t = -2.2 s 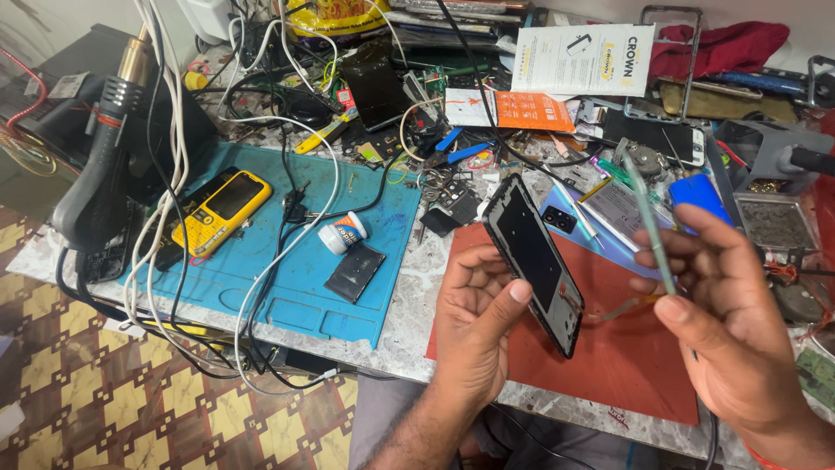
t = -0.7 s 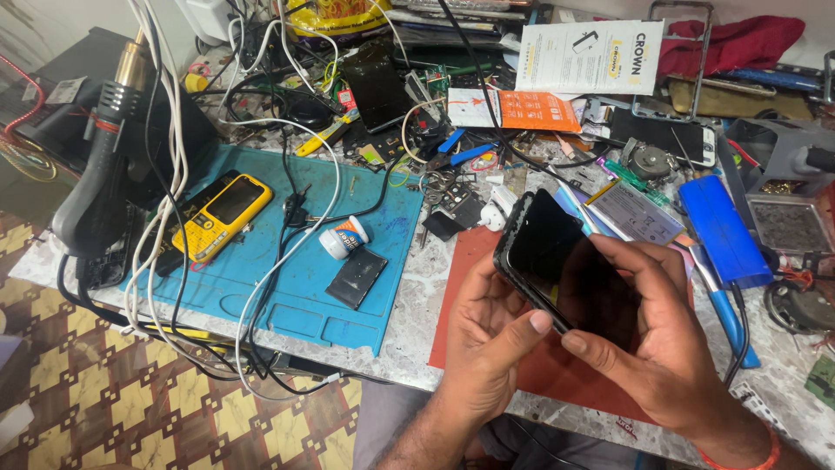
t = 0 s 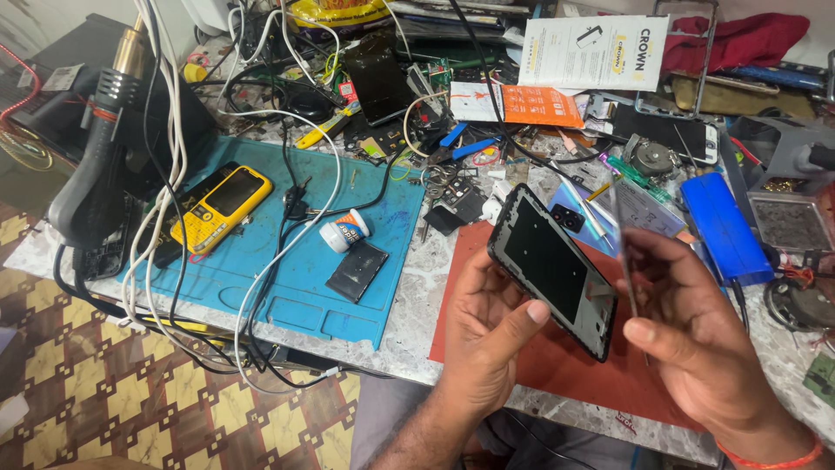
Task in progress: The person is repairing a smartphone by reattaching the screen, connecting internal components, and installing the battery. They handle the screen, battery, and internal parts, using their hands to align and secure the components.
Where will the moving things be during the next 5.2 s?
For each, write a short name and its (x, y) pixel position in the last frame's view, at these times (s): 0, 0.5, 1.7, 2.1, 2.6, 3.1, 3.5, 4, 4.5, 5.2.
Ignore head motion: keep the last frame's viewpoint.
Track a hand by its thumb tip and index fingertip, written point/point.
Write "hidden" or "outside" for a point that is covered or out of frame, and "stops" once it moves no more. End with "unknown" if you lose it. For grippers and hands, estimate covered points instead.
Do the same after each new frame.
black smartphone chassis with circuit board: (553, 272) (544, 268) (563, 277) (559, 276) (552, 290) (584, 328) (589, 340) (579, 326) (549, 294) (541, 287)
black smartphone screen panel: (626, 268) (580, 265) (568, 275) (561, 273) (552, 287) (584, 328) (589, 340) (579, 326) (549, 293) (541, 284)
left hand: (542, 307)/(519, 244) (549, 314)/(524, 243) (550, 319)/(530, 248) (545, 321)/(521, 254) (530, 292)/(511, 236) (566, 321)/(563, 276) (551, 288)/(559, 285) (505, 259)/(517, 257) (462, 230)/(475, 234) (487, 245)/(473, 225)
right hand: (636, 323)/(631, 235) (575, 330)/(605, 238) (564, 345)/(573, 262) (559, 348)/(563, 266) (537, 368)/(548, 276) (594, 268)/(589, 250) (597, 276)/(585, 259) (640, 294)/(602, 257) (615, 343)/(595, 331) (575, 353)/(579, 304)

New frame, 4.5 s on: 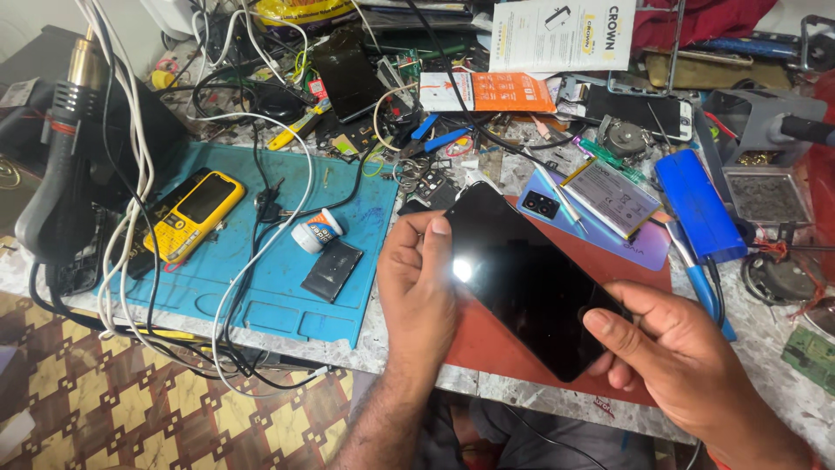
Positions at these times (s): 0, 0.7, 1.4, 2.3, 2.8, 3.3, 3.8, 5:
black smartphone chassis with circuit board: (532, 282) (524, 275) (538, 272) (570, 354) (704, 270) (689, 273) (615, 311) (555, 323)
black smartphone screen panel: (532, 281) (524, 272) (538, 271) (641, 267) (691, 265) (677, 272) hidden hidden
left hand: (440, 223)/(454, 226) (466, 236)/(452, 217) (469, 244)/(457, 219) (467, 347)/(480, 306) (572, 408)/(613, 317) (534, 417)/(578, 315) (500, 307)/(494, 201) (488, 362)/(496, 265)
right hand: (601, 326)/(583, 315) (562, 338)/(566, 290) (602, 301)/(593, 287) (655, 386)/(661, 365) (764, 337)/(779, 326) (745, 332)/(761, 323) (671, 333)/(684, 314) (599, 366)/(599, 338)

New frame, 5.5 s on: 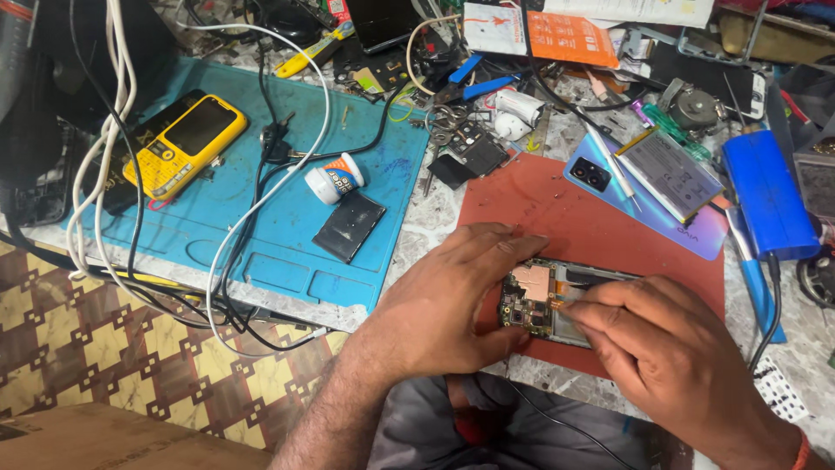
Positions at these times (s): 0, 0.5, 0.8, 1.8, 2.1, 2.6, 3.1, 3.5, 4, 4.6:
left hand: (516, 347)/(537, 236) (520, 346)/(542, 236) (519, 346)/(540, 237) (501, 338)/(529, 250) (495, 335)/(535, 258) (494, 337)/(531, 300) (495, 338)/(528, 300) (501, 340)/(535, 307) stops
right hand: (584, 335)/(577, 309) (604, 342)/(560, 307) (602, 344)/(562, 312) (580, 318)/(586, 274) (624, 329)/(630, 289) (601, 382)/(632, 336) (581, 384)/(610, 335) (538, 381)/(562, 319) (535, 380)/(552, 314) (529, 371)/(547, 314)

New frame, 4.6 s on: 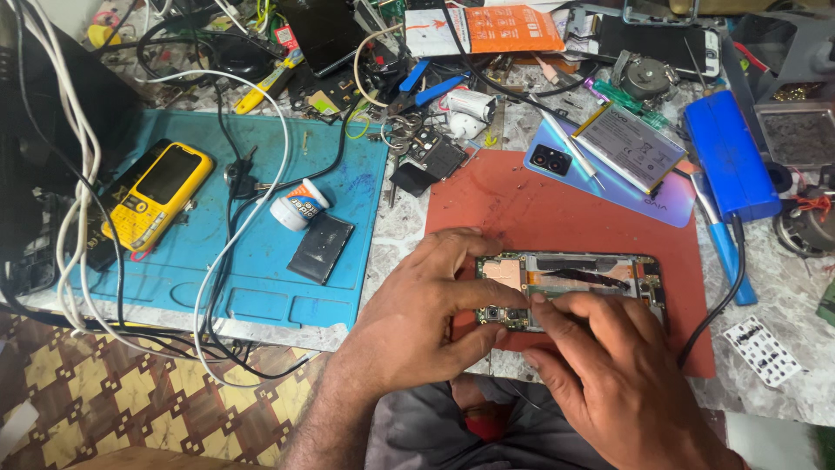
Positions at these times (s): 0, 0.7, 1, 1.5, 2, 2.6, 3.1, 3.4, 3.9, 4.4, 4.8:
left hand: (492, 334)/(522, 300) (491, 333)/(522, 298) (488, 335)/(519, 299) (487, 334)/(517, 299) (484, 333)/(516, 300) (485, 332)/(509, 279) (488, 332)/(518, 300) (489, 333)/(522, 284) (498, 327)/(515, 234) (498, 327)/(520, 255) (499, 327)/(517, 257)
right hand: (528, 361)/(538, 303) (537, 355)/(540, 296) (533, 350)/(537, 302) (535, 351)/(538, 298) (537, 353)/(537, 299) (532, 349)/(524, 301) (534, 352)/(535, 301) (539, 358)/(535, 303) (568, 289)/(566, 250) (569, 291)/(566, 279) (606, 281)/(613, 257)

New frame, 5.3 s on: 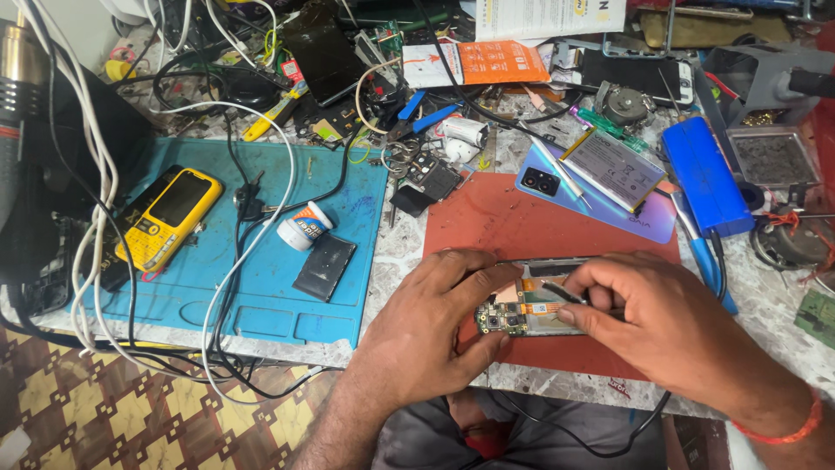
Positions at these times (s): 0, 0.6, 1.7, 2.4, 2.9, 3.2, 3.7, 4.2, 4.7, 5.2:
silver Vivo phone battery: (613, 171) (613, 171) (613, 171) (613, 171) (613, 171) (613, 171) (607, 168) (622, 150) (656, 171) (666, 217)
left hand: (497, 343)/(512, 273) (498, 343)/(549, 290) (554, 343)/(555, 322) (567, 352)/(571, 324) (604, 366)/(608, 318) (618, 391)/(613, 324) (625, 412)/(611, 328) (627, 410)/(614, 330) (627, 412)/(612, 333) (620, 414)/(607, 341)
right hand: (572, 322)/(587, 314) (589, 332)/(582, 324) (614, 353)/(623, 321) (612, 345)/(631, 318) (586, 279)/(591, 235) (572, 253)/(587, 247) (596, 201)/(621, 163) (626, 162)/(630, 129) (698, 173)/(690, 161) (710, 218)/(696, 197)

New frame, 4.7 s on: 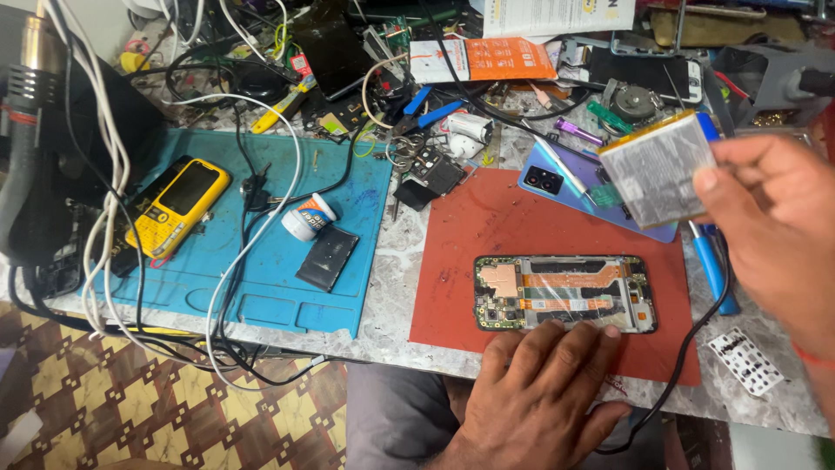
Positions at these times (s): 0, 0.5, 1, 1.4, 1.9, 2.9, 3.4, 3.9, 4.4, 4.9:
silver Vivo phone battery: (660, 170) (669, 217) (656, 262) (634, 296) (640, 319) (578, 286) stops
left hand: (626, 411)/(612, 332) (618, 413)/(608, 340) (626, 374)/(598, 291) (582, 311)/(581, 295) (591, 333)/(581, 321) (622, 436)/(613, 351) (621, 437)/(616, 355) (608, 429)/(608, 357) (591, 405)/(600, 360) (583, 409)/(596, 365)
right hand: (704, 173)/(697, 161) (716, 219)/(703, 198) (678, 285)/(688, 251) (652, 322)/(672, 289) (653, 334)/(637, 303) (598, 306)/(583, 279) (582, 324)/(574, 283) (584, 328)/(575, 297) (588, 336)/(572, 299) (586, 329)/(563, 298)

